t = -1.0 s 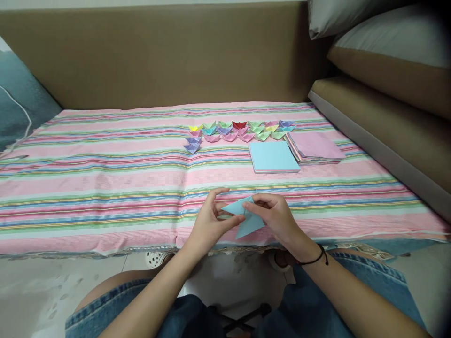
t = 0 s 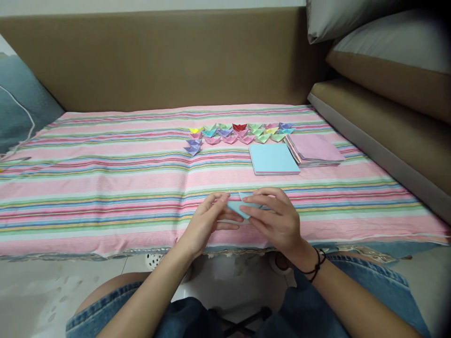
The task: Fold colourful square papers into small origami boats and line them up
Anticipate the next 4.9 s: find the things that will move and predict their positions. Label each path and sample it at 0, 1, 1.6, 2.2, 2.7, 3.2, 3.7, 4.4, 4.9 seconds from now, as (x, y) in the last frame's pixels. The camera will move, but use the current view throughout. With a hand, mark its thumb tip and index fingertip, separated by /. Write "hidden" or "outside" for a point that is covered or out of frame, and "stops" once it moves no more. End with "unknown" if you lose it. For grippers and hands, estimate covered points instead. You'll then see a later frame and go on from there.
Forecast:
light blue folded origami paper: (241, 207) (231, 236) (239, 209) (241, 199) (240, 200) (242, 200) (242, 201) (240, 204) (240, 206)
left hand: (229, 197)/(231, 197) (239, 212)/(238, 206) (237, 216)/(234, 191) (237, 210)/(237, 210) (236, 207)/(228, 209) (237, 208)/(231, 208) (237, 209)/(229, 211) (235, 207)/(236, 199) (237, 207)/(236, 200)
right hand: (250, 211)/(241, 210) (238, 217)/(240, 220) (247, 203)/(255, 198) (249, 205)/(251, 190) (243, 210)/(242, 204) (246, 203)/(248, 203) (246, 203)/(251, 201) (241, 209)/(240, 196) (241, 209)/(240, 197)

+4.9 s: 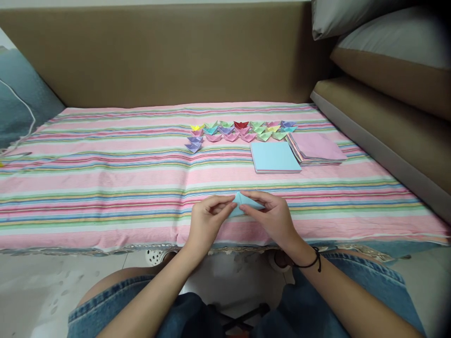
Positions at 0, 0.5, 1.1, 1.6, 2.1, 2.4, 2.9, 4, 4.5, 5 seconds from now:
light blue folded origami paper: (240, 203) (237, 208) (239, 217) (238, 204) (243, 205) (241, 203) (238, 196) (239, 196) (233, 192) (237, 195)
left hand: (237, 205)/(236, 197) (237, 205)/(235, 196) (238, 208)/(236, 205) (230, 197)/(228, 196) (236, 203)/(233, 202) (235, 202)/(227, 203) (231, 200)/(219, 194) (232, 199)/(215, 197) (228, 196)/(210, 195) (232, 200)/(215, 198)
right hand: (241, 207)/(240, 194) (245, 203)/(236, 194) (243, 208)/(240, 191) (240, 205)/(233, 207) (241, 206)/(241, 213) (241, 206)/(241, 214) (246, 198)/(243, 204) (248, 195)/(245, 207) (244, 201)/(241, 207) (245, 199)/(242, 207)

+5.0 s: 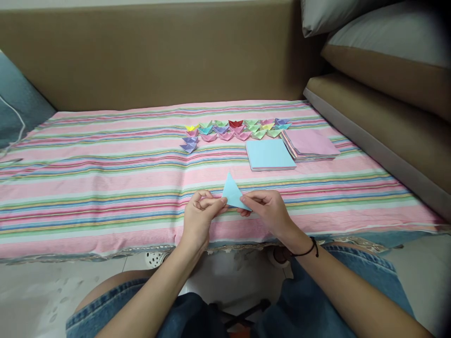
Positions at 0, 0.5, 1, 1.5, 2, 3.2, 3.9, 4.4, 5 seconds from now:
light blue folded origami paper: (233, 194) (223, 188) (233, 204) (232, 208) (231, 210) (230, 205) (230, 194) (237, 197) (233, 193)
left hand: (227, 199)/(210, 198) (217, 193)/(200, 194) (241, 214)/(231, 203) (241, 213)/(234, 211) (242, 213)/(238, 213) (237, 212)/(228, 197) (226, 198)/(211, 188) (229, 200)/(229, 202) (242, 202)/(235, 195)
right hand: (240, 198)/(237, 206) (237, 201)/(235, 209) (239, 201)/(239, 203) (238, 205)/(237, 206) (239, 205)/(236, 211) (239, 207)/(240, 210) (240, 203)/(239, 204) (240, 197)/(239, 195) (239, 198)/(237, 189)

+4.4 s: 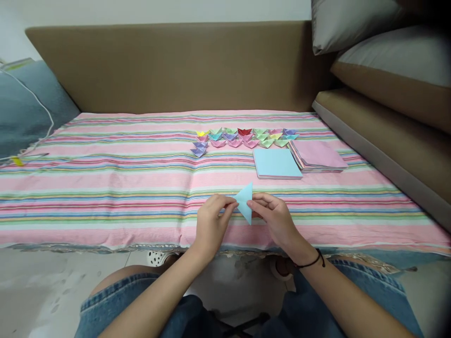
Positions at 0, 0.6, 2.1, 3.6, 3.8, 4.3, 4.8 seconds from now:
light blue folded origami paper: (245, 202) (240, 197) (248, 196) (257, 202) (256, 204) (257, 206) (258, 208)
left hand: (236, 204)/(236, 205) (249, 206)/(242, 200) (249, 208)/(246, 192) (252, 208)/(252, 196) (251, 209)/(250, 198) stops

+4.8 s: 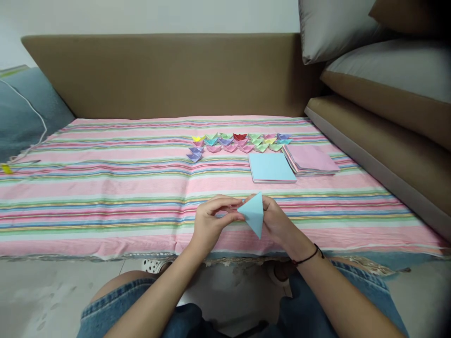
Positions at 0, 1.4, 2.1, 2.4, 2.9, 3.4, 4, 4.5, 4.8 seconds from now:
light blue folded origami paper: (253, 213) (239, 199) (240, 205) (239, 208) (239, 209) (238, 211) (237, 213) (240, 213) (242, 212)
left hand: (245, 216)/(242, 203) (233, 201)/(227, 199) (242, 216)/(237, 197) (238, 208)/(231, 206) (240, 212)/(235, 212) (239, 211)/(235, 205) (236, 203)/(232, 208) (238, 205)/(230, 203) (240, 206)/(235, 199)
right hand: (242, 214)/(244, 207) (246, 199)/(254, 199) (245, 202)/(249, 202) (245, 207)/(247, 204) (243, 215)/(245, 213) (242, 211)/(247, 211) (241, 210)/(242, 208) (244, 210)/(253, 197) (246, 203)/(251, 195)

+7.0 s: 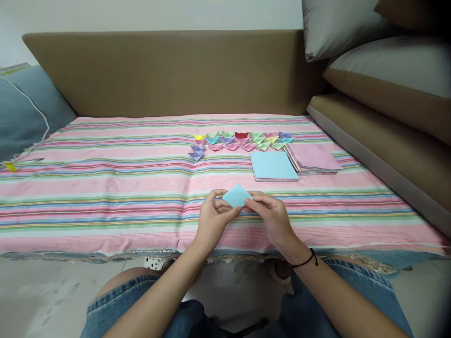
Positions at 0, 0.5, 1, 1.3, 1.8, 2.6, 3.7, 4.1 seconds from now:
light blue folded origami paper: (237, 196) (238, 200) (238, 204) (239, 203) (244, 206) (240, 199) (239, 207) (237, 207)
left hand: (244, 207)/(228, 194) (244, 207)/(239, 211) (239, 202)/(229, 214) (235, 198)/(234, 210) (240, 211)/(233, 194) (243, 219)/(242, 196) (245, 208)/(245, 205) (245, 212)/(239, 192)
right hand: (247, 200)/(247, 204) (242, 208)/(245, 216) (243, 211)/(247, 218) (244, 210)/(247, 217) (252, 199)/(252, 205) (249, 209)/(245, 199) (248, 205)/(247, 210) (247, 207)/(245, 204)

